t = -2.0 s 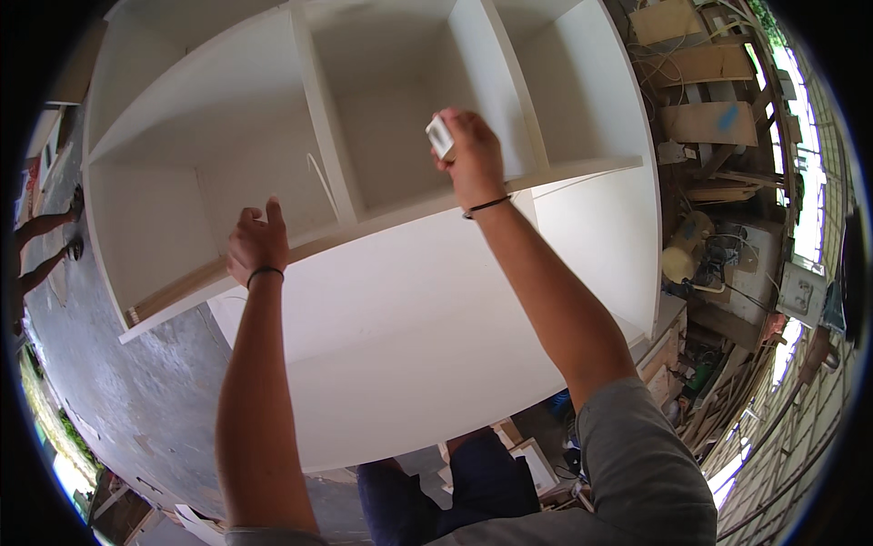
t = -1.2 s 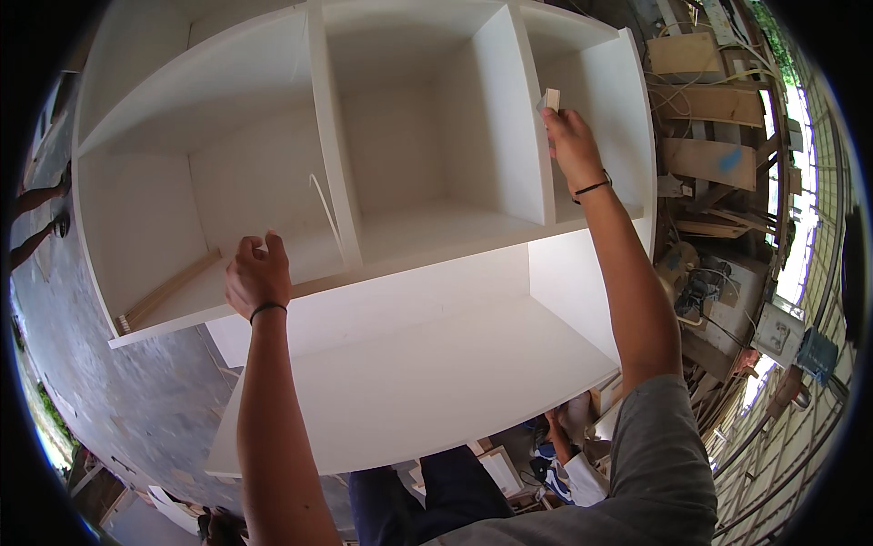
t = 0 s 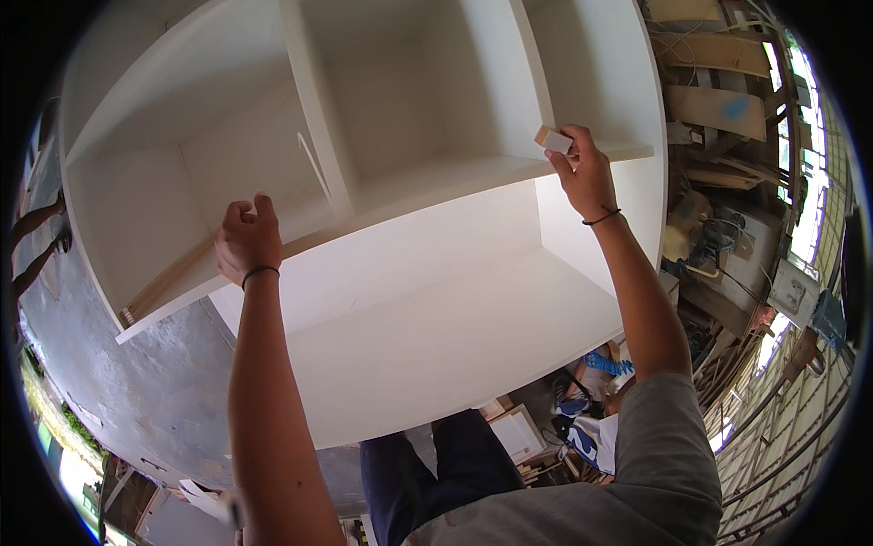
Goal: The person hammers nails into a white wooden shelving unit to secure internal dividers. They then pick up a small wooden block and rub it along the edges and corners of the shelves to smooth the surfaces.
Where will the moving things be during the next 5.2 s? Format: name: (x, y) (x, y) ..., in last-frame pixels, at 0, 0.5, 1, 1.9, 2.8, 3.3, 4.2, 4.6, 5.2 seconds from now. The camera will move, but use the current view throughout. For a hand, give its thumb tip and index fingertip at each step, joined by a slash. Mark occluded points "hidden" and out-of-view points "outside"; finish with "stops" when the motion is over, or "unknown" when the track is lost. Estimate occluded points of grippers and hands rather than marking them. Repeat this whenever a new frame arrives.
small wooden block: (554, 141) (568, 136) (520, 322) (514, 338) (527, 325) (527, 322) (615, 312) (626, 305) (632, 312)
left hand: (262, 196)/(255, 210) (269, 190)/(257, 200) (285, 191)/(281, 204) (332, 443)/(328, 434) (253, 433)/(245, 441) (277, 432)/(269, 429) (486, 383)/(484, 380) (447, 395)/(441, 396) (351, 429)/(342, 432)
right hand: (549, 149)/(563, 128) (560, 148)/(572, 129) (519, 328)/(529, 311) (509, 348)/(521, 340) (519, 336)/(532, 322) (516, 335)/(530, 320) (613, 320)/(621, 314) (619, 309)/(624, 308) (622, 308)/(637, 308)

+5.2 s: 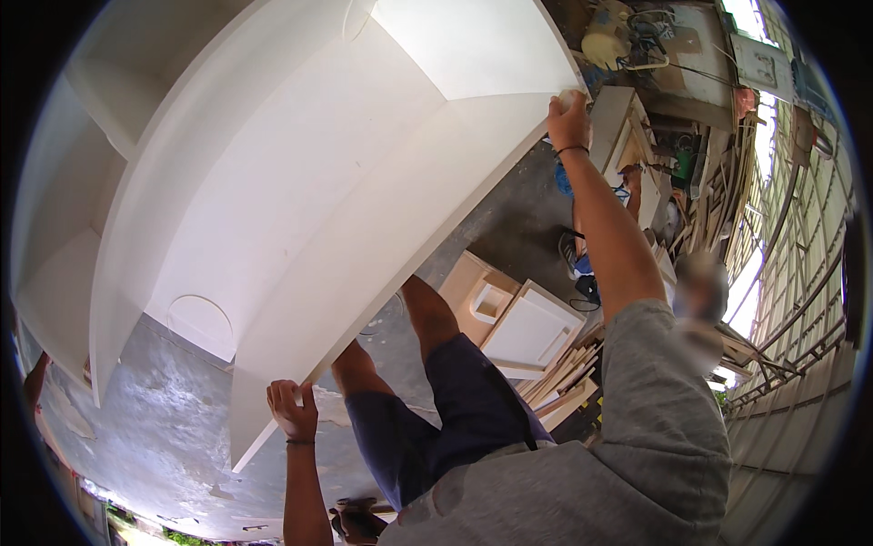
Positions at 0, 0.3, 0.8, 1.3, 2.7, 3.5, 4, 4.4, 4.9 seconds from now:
small wooden block: (567, 98) (562, 105) (565, 104) (569, 103) (501, 162) (526, 131) (501, 155) (492, 167) (463, 198)
left hand: (305, 381)/(296, 390) (302, 395)/(291, 396) (296, 397)/(288, 400) (293, 407)/(280, 411) (259, 407)/(260, 419) (254, 405)/(256, 416) (257, 403)/(260, 414) (259, 402)/(261, 413) (273, 410)/(268, 417)
right hand: (552, 98)/(572, 92) (547, 102)/(568, 97) (548, 103)/(570, 96) (553, 101)/(574, 93) (485, 163)/(511, 149) (507, 131)/(531, 121) (483, 160)/(510, 145) (472, 170)/(499, 154) (443, 202)/(473, 186)

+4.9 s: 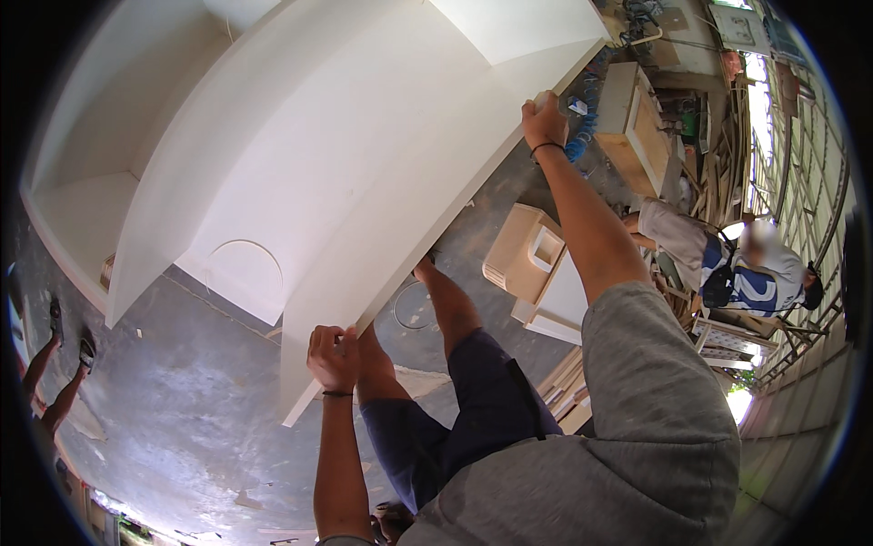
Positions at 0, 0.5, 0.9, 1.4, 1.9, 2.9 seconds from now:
small wooden block: (542, 100) (518, 125) (490, 153) (465, 188) (480, 169) (455, 203)
left hand: (349, 327)/(342, 339) (332, 358)/(325, 363) (311, 385)/(305, 392) (298, 406)/(293, 411) (297, 409)/(294, 410) (296, 429)/(289, 433)
right hand: (527, 102)/(547, 93) (502, 130)/(524, 117) (473, 159)/(497, 144) (447, 193)/(473, 175) (461, 176)/(487, 158) (438, 209)/(462, 189)

